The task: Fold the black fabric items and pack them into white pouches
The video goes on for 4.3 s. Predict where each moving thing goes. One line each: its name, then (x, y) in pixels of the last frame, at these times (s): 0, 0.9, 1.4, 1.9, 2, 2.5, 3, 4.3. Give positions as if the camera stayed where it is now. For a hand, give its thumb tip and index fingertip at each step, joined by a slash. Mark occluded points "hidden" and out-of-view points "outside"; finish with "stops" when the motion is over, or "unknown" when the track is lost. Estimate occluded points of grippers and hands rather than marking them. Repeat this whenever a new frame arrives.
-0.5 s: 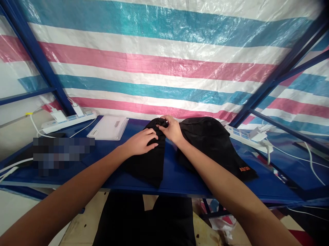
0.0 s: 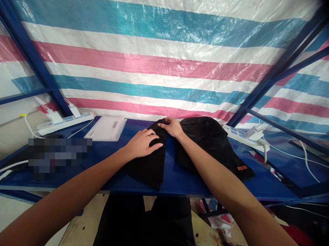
black fabric garment: (148, 159) (146, 158) (146, 157) (157, 152) (158, 152) (150, 150) (151, 151) (154, 147)
left hand: (161, 144)/(161, 141) (156, 129)/(157, 127) (150, 133)/(152, 127) (149, 136)/(152, 131) (149, 136)/(151, 128) (145, 131)/(150, 126) (147, 134)/(151, 131) (149, 138)/(148, 133)
right hand: (158, 125)/(161, 122) (156, 132)/(155, 132) (156, 135)/(153, 130) (158, 135)/(154, 130) (158, 133)/(155, 129) (158, 131)/(154, 127) (155, 137)/(153, 134) (154, 139)/(155, 136)

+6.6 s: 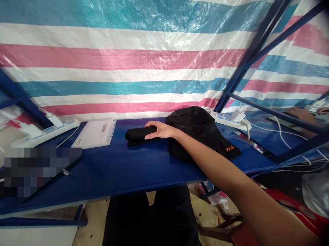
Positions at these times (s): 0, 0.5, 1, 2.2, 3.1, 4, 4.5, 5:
black fabric garment: (141, 134) (141, 134) (140, 134) (142, 128) (142, 127) (142, 127) (142, 126) (143, 120)
translucent white pouch: (95, 133) (95, 133) (95, 133) (95, 133) (95, 133) (97, 134) (96, 130) (96, 126)
right hand: (146, 139)/(145, 130) (146, 139)/(145, 130) (146, 140)/(144, 129) (146, 134)/(145, 123) (146, 134)/(145, 123) (147, 134)/(145, 123) (145, 132)/(146, 121) (144, 128)/(148, 116)

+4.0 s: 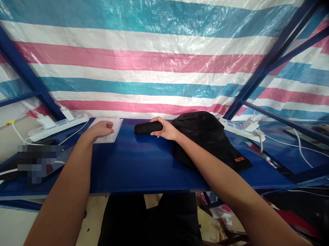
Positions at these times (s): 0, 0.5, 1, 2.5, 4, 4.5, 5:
black fabric garment: (148, 128) (148, 126) (149, 121) (142, 125) stops
translucent white pouch: (104, 130) (104, 126) (104, 122) (131, 125) stops
right hand: (152, 135)/(151, 123) (150, 133)/(152, 121) (150, 128)/(154, 117) (148, 128)/(139, 127) (150, 128)/(142, 128) (148, 130)/(141, 125) (143, 136)/(144, 127)

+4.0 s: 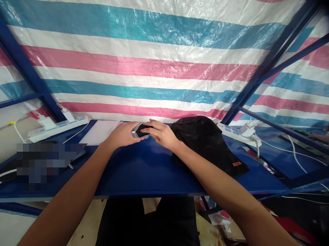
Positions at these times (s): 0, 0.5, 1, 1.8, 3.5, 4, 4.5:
black fabric garment: (142, 129) (145, 129) (143, 128) (147, 125) (136, 113) (74, 123) (68, 124)
translucent white pouch: (134, 131) (133, 132) (133, 130) (142, 127) (133, 110) (69, 122) (65, 123)
left hand: (145, 139)/(146, 124) (141, 127)/(142, 123) (137, 122)/(138, 123) (141, 128)/(139, 121) (129, 130)/(128, 126) unknown
right hand: (150, 132)/(142, 132) (148, 133)/(142, 129) (143, 139)/(145, 130) (154, 129)/(154, 125) (145, 99)/(146, 103) (82, 106)/(85, 109) (88, 108)/(91, 104)

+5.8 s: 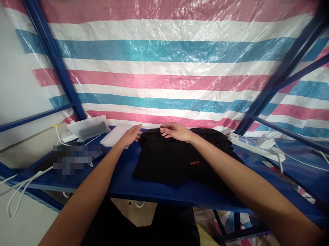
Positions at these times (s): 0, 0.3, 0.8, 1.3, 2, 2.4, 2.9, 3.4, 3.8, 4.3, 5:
black fabric garment with orange logo: (169, 156) (161, 151) (159, 146) (148, 152) (152, 164) (156, 166) (155, 150) (158, 150) (157, 145) (158, 142) (161, 133)
left hand: (141, 127)/(142, 128) (143, 132)/(144, 123) (188, 161)/(194, 159) (130, 156)/(136, 154) (157, 222)/(165, 175) (148, 179)/(162, 178) (151, 141)/(155, 138) (161, 145)/(161, 137) (164, 140)/(166, 134) (157, 138)/(159, 137) (158, 128)/(159, 127)
right hand: (161, 130)/(158, 128) (171, 128)/(175, 125) (175, 132)/(175, 125) (144, 128)/(146, 125) (158, 129)/(156, 129) (164, 124)/(163, 126) (163, 126)/(162, 128) (156, 128)/(154, 126) (158, 142)/(155, 132) (160, 153)/(156, 144) (170, 128)/(169, 125)

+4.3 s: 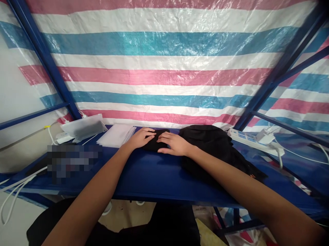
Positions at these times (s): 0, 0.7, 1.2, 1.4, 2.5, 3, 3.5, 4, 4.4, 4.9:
black fabric garment with orange logo: (156, 140) (158, 132) (156, 138) (157, 138) (159, 139) (157, 138) (162, 139) (163, 138) (161, 136) (161, 139)
left hand: (155, 136)/(157, 135) (156, 126)/(157, 125) (153, 135)/(149, 131) (154, 137)/(157, 135) (155, 139)/(157, 138) (153, 136)/(153, 137) (159, 145)/(160, 140) (160, 141)/(161, 138) (159, 138)/(161, 136) (156, 132)/(154, 140)
right hand: (159, 151)/(155, 142) (168, 126)/(167, 123) (159, 147)/(155, 140) (161, 152)/(155, 144) (161, 138)/(157, 136) (162, 139)/(158, 134) (163, 134)/(162, 137) (163, 142)/(160, 137) (163, 140)/(160, 137) (163, 137)/(163, 136)

